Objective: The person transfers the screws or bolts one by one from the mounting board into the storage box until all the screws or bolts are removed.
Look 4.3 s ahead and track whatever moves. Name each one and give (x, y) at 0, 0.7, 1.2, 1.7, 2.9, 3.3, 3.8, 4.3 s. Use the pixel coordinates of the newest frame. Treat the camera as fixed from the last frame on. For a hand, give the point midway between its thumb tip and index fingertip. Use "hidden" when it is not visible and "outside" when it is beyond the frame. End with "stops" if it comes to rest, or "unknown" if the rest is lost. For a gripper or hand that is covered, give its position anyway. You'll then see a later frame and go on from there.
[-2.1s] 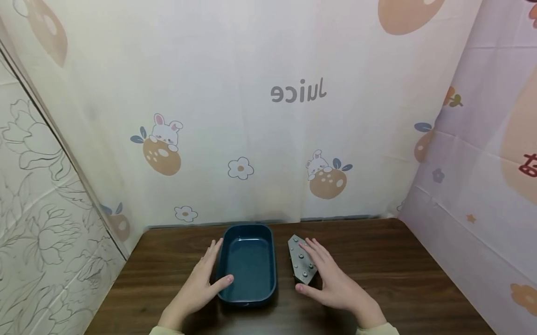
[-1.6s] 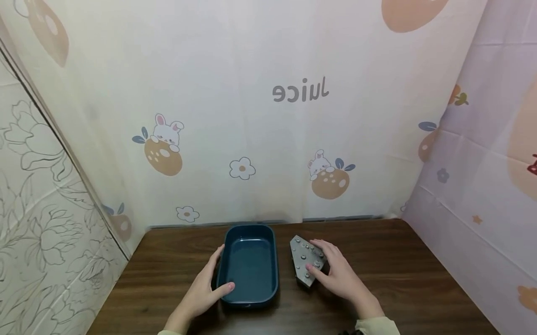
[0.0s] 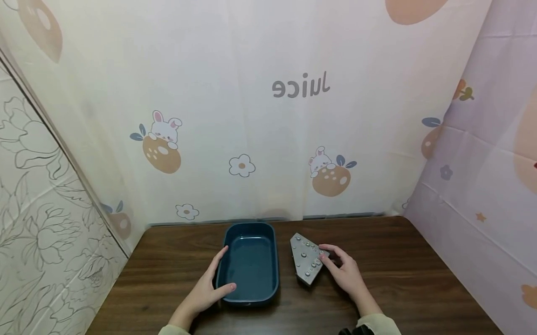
silver metal bolt: (321, 252) (321, 252) (322, 253) (321, 252) (321, 251) (321, 250) (320, 247) (312, 243)
right hand: (329, 252) (329, 253) (329, 253) (329, 253) (329, 252) (329, 251) (328, 246) (320, 243)

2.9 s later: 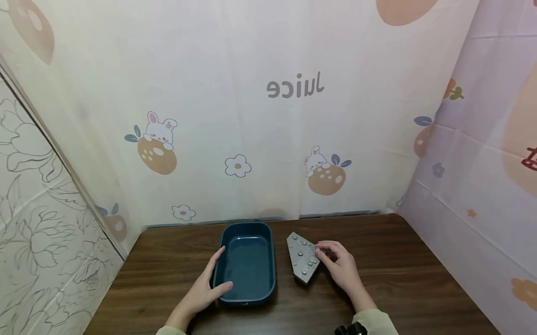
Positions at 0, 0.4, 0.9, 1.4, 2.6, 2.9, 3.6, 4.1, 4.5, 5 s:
silver metal bolt: (317, 249) (317, 249) (316, 245) (308, 242) (272, 243) (268, 243) (255, 248) (247, 251) (245, 253) (243, 255)
right hand: (325, 250) (325, 249) (324, 245) (316, 241) (280, 244) (275, 244) (263, 250) (254, 253) (251, 255) (249, 257)

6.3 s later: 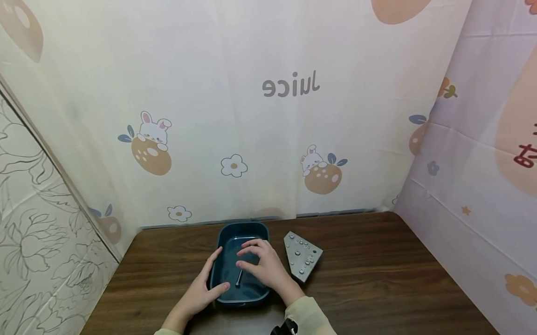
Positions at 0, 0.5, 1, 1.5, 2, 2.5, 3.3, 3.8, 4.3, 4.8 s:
right hand: (245, 261) (245, 262) (244, 261) (246, 260) (250, 257) (259, 251) (284, 244) (303, 243) (315, 241) (310, 241)

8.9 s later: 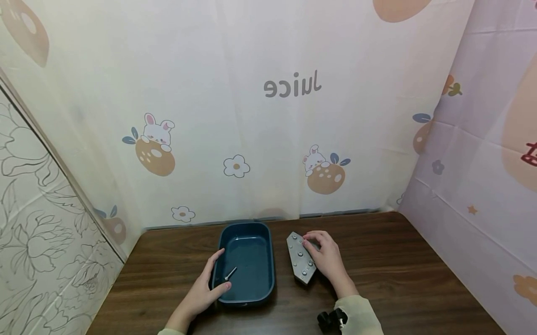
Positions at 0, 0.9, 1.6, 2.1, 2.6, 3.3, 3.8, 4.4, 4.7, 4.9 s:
silver metal bolt: (305, 240) (305, 239) (305, 239) (305, 238) (303, 237) (295, 237) (286, 239) (275, 241) (271, 243) (267, 244)
right hand: (313, 241) (314, 239) (314, 239) (313, 238) (311, 237) (303, 238) (294, 239) (282, 243) (278, 244) (273, 246)

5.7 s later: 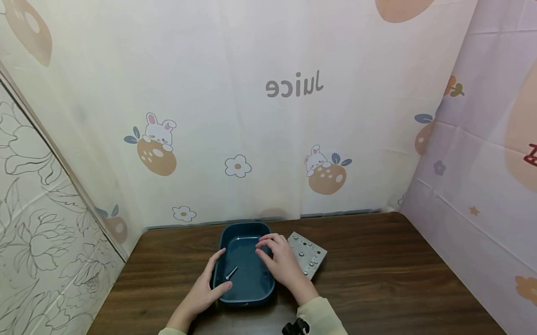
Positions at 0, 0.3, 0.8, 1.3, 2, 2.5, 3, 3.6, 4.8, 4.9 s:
silver metal bolt: (257, 249) (253, 251) (248, 255) (245, 258) (244, 259) (248, 276) stops
right hand: (264, 252) (260, 254) (255, 257) (252, 259) (251, 262) (251, 262) (253, 261) (256, 259) (271, 255) (273, 255)

